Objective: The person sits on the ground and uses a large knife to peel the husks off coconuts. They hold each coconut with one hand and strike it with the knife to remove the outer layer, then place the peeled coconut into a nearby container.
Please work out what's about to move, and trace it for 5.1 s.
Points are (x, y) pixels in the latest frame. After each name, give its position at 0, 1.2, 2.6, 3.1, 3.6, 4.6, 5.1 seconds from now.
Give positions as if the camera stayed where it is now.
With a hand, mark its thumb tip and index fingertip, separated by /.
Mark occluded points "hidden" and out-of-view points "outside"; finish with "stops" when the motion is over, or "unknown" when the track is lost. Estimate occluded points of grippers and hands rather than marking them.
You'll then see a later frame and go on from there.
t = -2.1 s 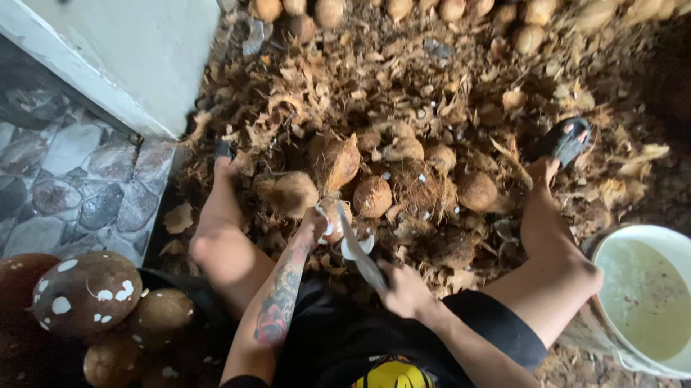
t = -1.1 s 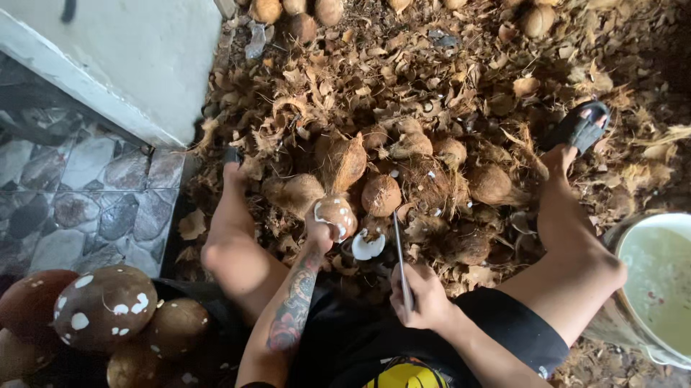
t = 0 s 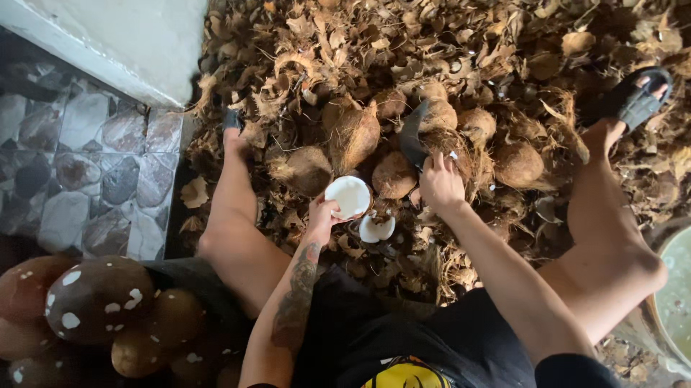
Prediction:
peeled coconut broken open: (348, 198) (345, 178) hidden hidden hidden hidden hidden
large white coconut piece: (377, 227) (377, 227) (377, 227) (377, 227) (377, 227) (393, 233) (393, 216)
left hand: (343, 209)/(338, 191) (324, 176)/(345, 171) (45, 346)/(95, 324) outside (268, 177)/(268, 177) (345, 215)/(343, 211) (334, 211)/(330, 203)
right hand: (421, 182)/(429, 166) (348, 219)/(350, 180) (190, 276)/(151, 266) (83, 290)/(64, 290) (401, 225)/(406, 227) (411, 236)/(414, 232) (410, 224)/(413, 220)

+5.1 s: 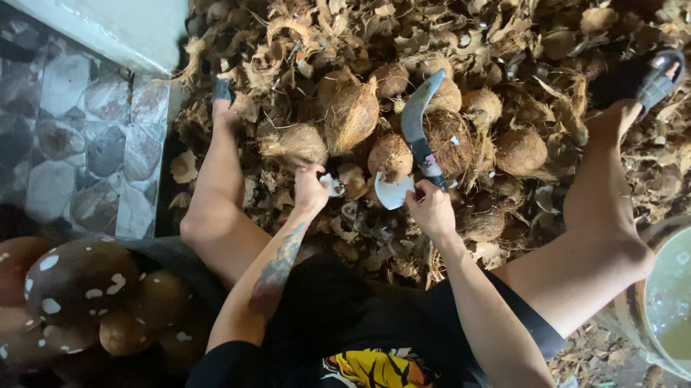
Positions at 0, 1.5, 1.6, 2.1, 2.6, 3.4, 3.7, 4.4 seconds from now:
large curved knife: (416, 127) (416, 127) (416, 127) (416, 127) (416, 127) (413, 139) (449, 200) (440, 228)
large white coconut piece: (393, 191) outside outside outside (567, 379) stops
small white coconut piece: (330, 185) outside outside hidden hidden hidden hidden hidden
pointed husked coconut: (352, 114) (352, 114) (352, 114) (352, 114) (352, 114) (348, 113) (347, 126) (350, 186)
left hand: (332, 183)/(328, 175) outside outside (611, 109)/(606, 112) (343, 101)/(348, 100) (377, 125)/(342, 88) (370, 118)/(348, 100) (302, 175)/(332, 165)
right hand: (409, 200)/(413, 196) outside outside outside outside (407, 186)/(421, 177) (422, 239)/(432, 232) (402, 276)/(414, 281)

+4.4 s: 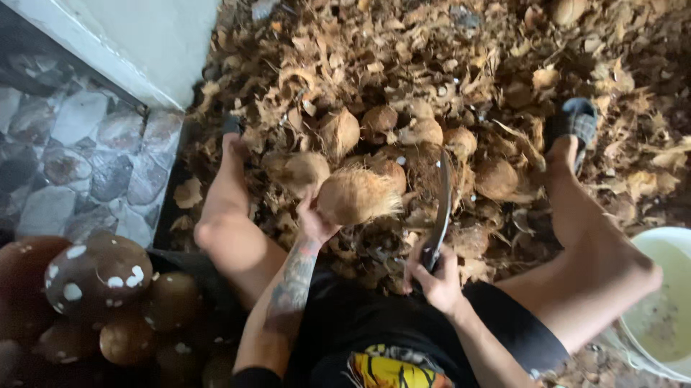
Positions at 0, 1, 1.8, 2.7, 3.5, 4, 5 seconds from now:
large curved knife: (441, 216) (406, 251) (403, 252) (405, 252) (415, 245) (411, 171) (416, 148)
pointed husked coconut: (355, 196) (354, 197) (353, 202) (348, 192) (341, 197) (335, 199) (371, 224)
left hand: (312, 187)/(338, 181) (322, 188)/(338, 193) (322, 190)/(337, 194) (310, 194)/(332, 185) (313, 187)/(324, 193) (299, 193)/(319, 186) (364, 199)/(374, 214)
right hand: (408, 265)/(418, 269) (385, 274)/(389, 288) (389, 278)/(388, 291) (397, 274)/(398, 280) (405, 276)/(407, 293) (408, 207)/(427, 189) (357, 217)/(370, 218)

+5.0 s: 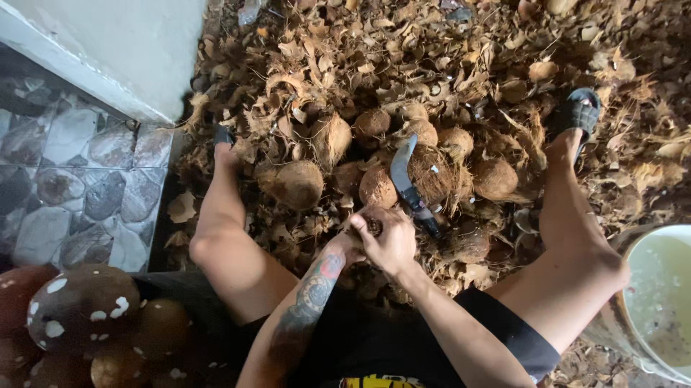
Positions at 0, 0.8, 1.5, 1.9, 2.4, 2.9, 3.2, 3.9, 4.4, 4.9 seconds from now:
large curved knife: (406, 183) (406, 183) (406, 183) (406, 183) (406, 183) (406, 183) (402, 169) (420, 257) (435, 264) (376, 261)
pointed husked coconut: (365, 230) (344, 207) (352, 209) (354, 216) (345, 208) (339, 216) (333, 204) (335, 209) (336, 212) (339, 219)
strip of fibrous husk: hidden (370, 207) (484, 191) (383, 216) (608, 138) (516, 144) hidden hidden hidden hidden
left hand: (358, 202)/(370, 217) (327, 197)/(346, 208) (340, 194)/(361, 203) (339, 198)/(360, 207) (325, 199)/(343, 197) (320, 197)/(330, 199) (308, 194)/(327, 193) (313, 204)/(329, 201) (318, 205)/(333, 199) (326, 210)/(339, 204)
right hand: (349, 225)/(363, 226) (392, 141)/(386, 180) (407, 193)/(415, 208) (386, 219)/(375, 218) (644, 136)/(627, 133) (502, 159)/(501, 159) (402, 225)/(423, 206) (394, 279)/(385, 277) (395, 308)/(395, 313) (380, 301)/(389, 287)

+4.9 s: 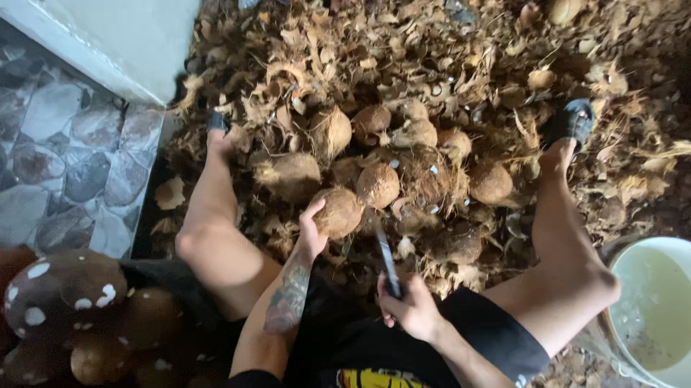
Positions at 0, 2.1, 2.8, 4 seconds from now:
large curved knife: (387, 257) (588, 382) (401, 251) (405, 244)
right hand: (380, 296)/(390, 282) (415, 293)/(418, 304) (382, 285)/(383, 292) (387, 290)/(391, 302)

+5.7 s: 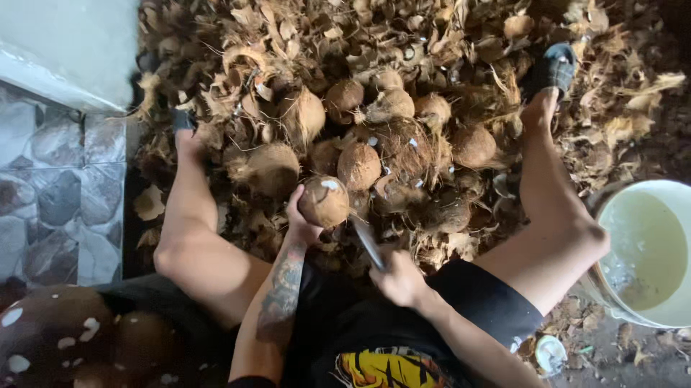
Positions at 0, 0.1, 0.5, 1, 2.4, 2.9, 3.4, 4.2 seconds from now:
large curved knife: (368, 244) (374, 262) (479, 293) (369, 247) (431, 226) (386, 250) (381, 252) (412, 249)
pointed husked coconut: (323, 202) (323, 209) (324, 210) (335, 206) (328, 217) (326, 219) (327, 218) (321, 213)
left hand: (303, 195)/(323, 193) (300, 196)/(318, 192) (306, 198)/(328, 194) (315, 199)/(333, 191) (309, 200)/(335, 200) (305, 204)/(319, 201) (312, 199)/(321, 201) (299, 196)/(319, 192)
right hand: (385, 299)/(403, 304) (379, 285)/(384, 297) (390, 282)/(389, 292) (375, 300)/(377, 301) (410, 286)/(415, 289) (389, 286)/(399, 311) (383, 291)/(399, 302) (395, 281)/(388, 275)

